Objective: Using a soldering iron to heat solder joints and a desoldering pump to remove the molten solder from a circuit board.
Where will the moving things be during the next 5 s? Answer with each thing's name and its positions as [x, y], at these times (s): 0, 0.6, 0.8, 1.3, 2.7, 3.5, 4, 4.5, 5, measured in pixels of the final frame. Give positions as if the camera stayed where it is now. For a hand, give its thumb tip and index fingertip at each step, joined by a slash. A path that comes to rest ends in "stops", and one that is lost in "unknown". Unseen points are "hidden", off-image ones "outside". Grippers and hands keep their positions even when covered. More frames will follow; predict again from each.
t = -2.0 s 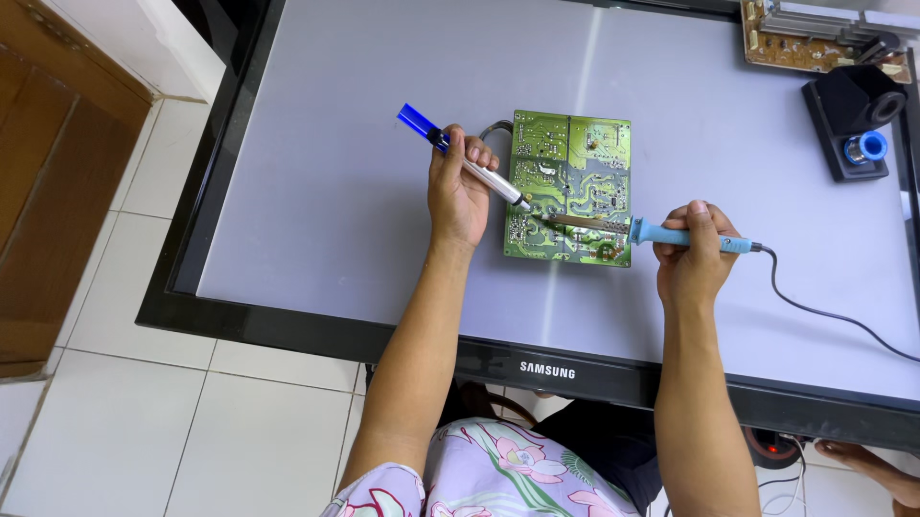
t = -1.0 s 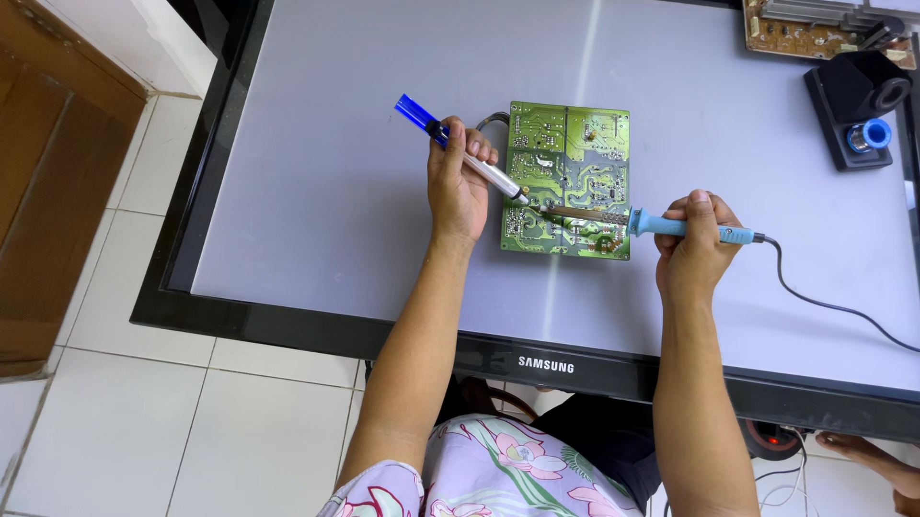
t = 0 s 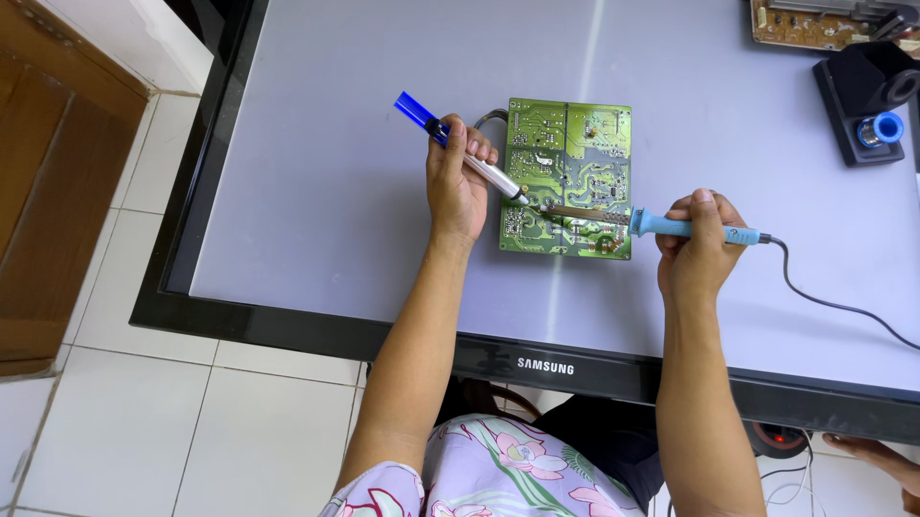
blue and silver desoldering pump: [464, 152] [465, 150] [461, 166] [466, 156] [478, 155] [469, 154] [472, 153] [470, 155] [466, 171]
soldering iron with light blue handle: [650, 223] [671, 225] [671, 226] [668, 228] stops
left hand: [457, 124]/[461, 123] [441, 121]/[463, 134] [393, 131]/[447, 172] [434, 125]/[459, 148] [457, 125]/[476, 136] [447, 123]/[467, 134] [449, 123]/[469, 134] [448, 123]/[468, 135] [382, 138]/[449, 179]
right hand: [698, 190]/[683, 223] [729, 197]/[700, 225] [732, 198]/[700, 224] [728, 197]/[696, 225] [713, 197]/[691, 226] stops

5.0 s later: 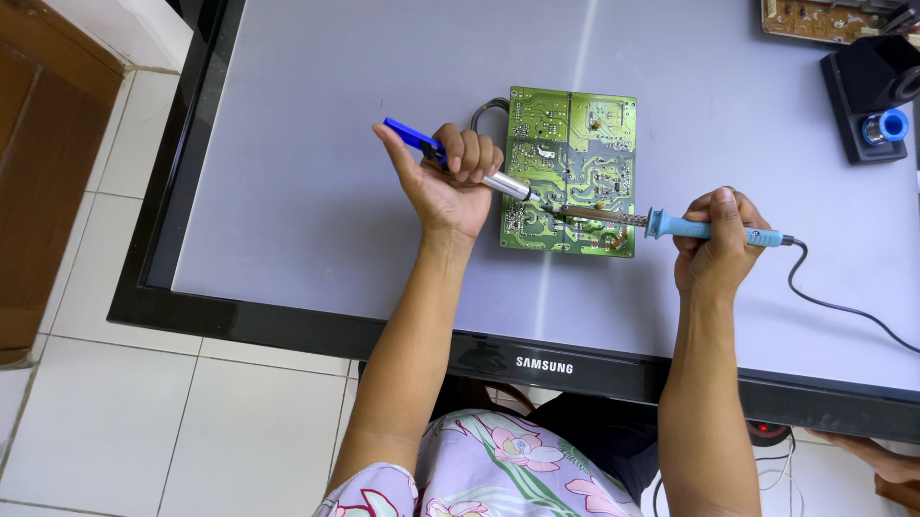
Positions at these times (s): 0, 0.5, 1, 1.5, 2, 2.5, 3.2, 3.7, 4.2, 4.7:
blue and silver desoldering pump: [466, 164] [477, 146] [476, 142] [475, 143] [476, 143] [472, 158] [482, 141] [485, 144] [482, 150] [477, 142]
left hand: [377, 128]/[448, 173] [454, 110]/[470, 117] [475, 113]/[477, 116] [470, 112]/[474, 118] [473, 112]/[475, 120] [416, 109]/[462, 152] [487, 113]/[485, 112] [492, 118]/[490, 117] [483, 120]/[484, 130] [467, 109]/[465, 119]

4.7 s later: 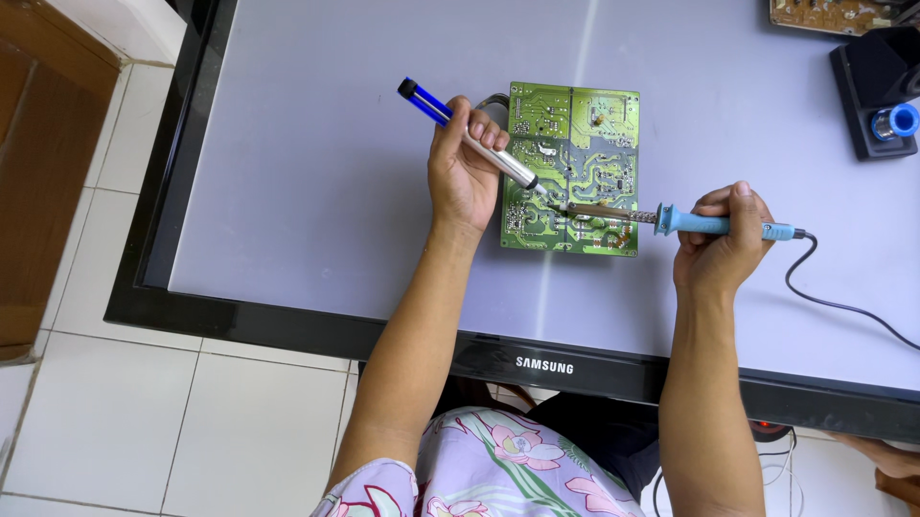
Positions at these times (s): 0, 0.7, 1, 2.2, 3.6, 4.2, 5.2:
blue and silver desoldering pump: [476, 141] [469, 156] [474, 142] [479, 139] [485, 129] [447, 124] [466, 111]
left hand: [466, 107]/[463, 117] [381, 120]/[449, 163] [450, 117]/[470, 125] [458, 103]/[464, 100] [519, 124]/[503, 110] [462, 103]/[456, 102] [467, 99]/[483, 73]

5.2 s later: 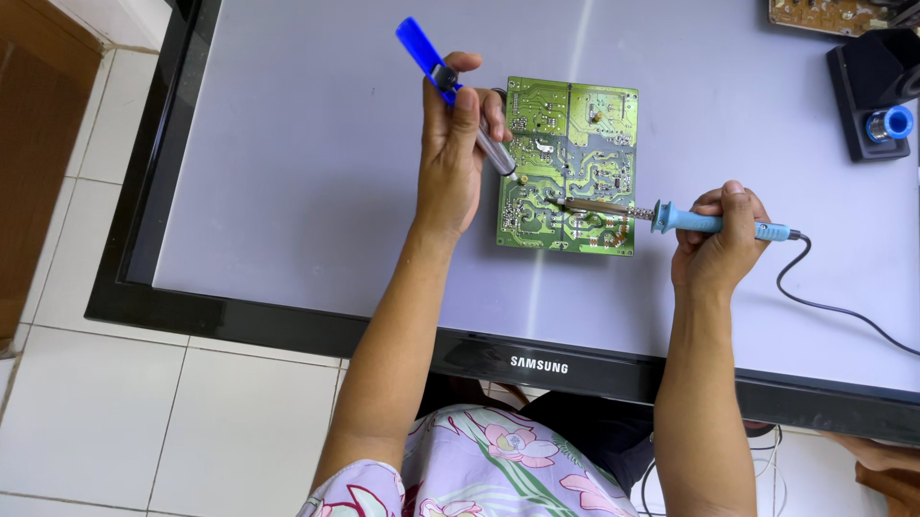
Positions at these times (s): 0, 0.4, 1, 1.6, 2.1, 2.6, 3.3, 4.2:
blue and silver desoldering pump: [463, 106] [469, 121] [476, 124] [488, 129] [467, 127] [479, 128] stops
left hand: [464, 94]/[480, 67] [476, 100]/[483, 106] [479, 101]/[490, 112] [494, 104]/[502, 111] [459, 94]/[467, 114] [478, 98]/[485, 118] stops

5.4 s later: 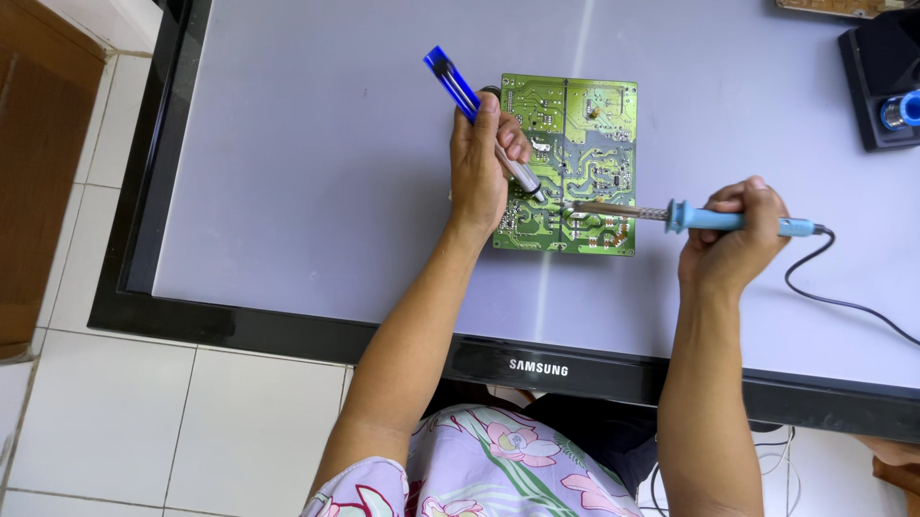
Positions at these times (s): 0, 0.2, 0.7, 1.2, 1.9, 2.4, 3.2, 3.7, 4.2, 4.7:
blue and silver desoldering pump: [487, 128] [490, 126] [451, 138] [496, 139] [523, 140] [556, 153] [469, 120] [464, 122] [462, 113] [455, 119]
left hand: [490, 102]/[498, 110] [499, 104]/[504, 111] [362, 102]/[438, 151] [478, 112]/[506, 153] [530, 122]/[539, 161] [571, 153]/[570, 179] [458, 86]/[463, 77] [440, 81]/[458, 83] [460, 76]/[470, 88] [412, 85]/[465, 120]
right hand: [752, 183]/[734, 217] [770, 188]/[742, 215] [753, 188]/[720, 218] [766, 188]/[725, 217] [774, 189]/[734, 218] [775, 190]/[735, 218] [786, 191]/[742, 217] [785, 191]/[741, 215] [777, 186]/[738, 213] [771, 184]/[732, 213]

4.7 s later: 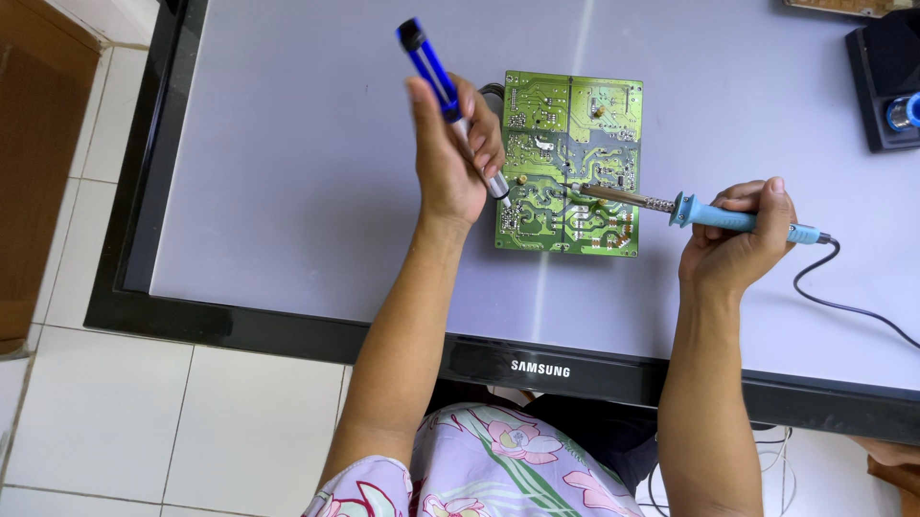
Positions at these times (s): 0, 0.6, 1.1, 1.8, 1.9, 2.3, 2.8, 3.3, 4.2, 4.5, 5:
blue and silver desoldering pump: [459, 118] [428, 121] [446, 115] [416, 127] [414, 122] [433, 106] [450, 104] [452, 106] [456, 107] stops
soldering iron with light blue handle: [693, 211] [694, 211] [689, 211] [663, 209] stops
left hand: [414, 83]/[469, 119] [409, 97]/[425, 111] [439, 82]/[448, 72] [381, 90]/[409, 131] [391, 93]/[410, 119] [429, 76]/[428, 77] [446, 80]/[452, 78] [452, 83]/[452, 81] [458, 84]/[461, 81] stops
right hand: [776, 185]/[735, 214] [777, 187]/[736, 213] [772, 184]/[730, 212] [737, 176]/[698, 210] [738, 176]/[698, 210] [749, 178]/[707, 211] [746, 180]/[704, 213] [746, 179]/[706, 212] [739, 177]/[705, 210] [740, 177]/[704, 209] [736, 177]/[710, 214]

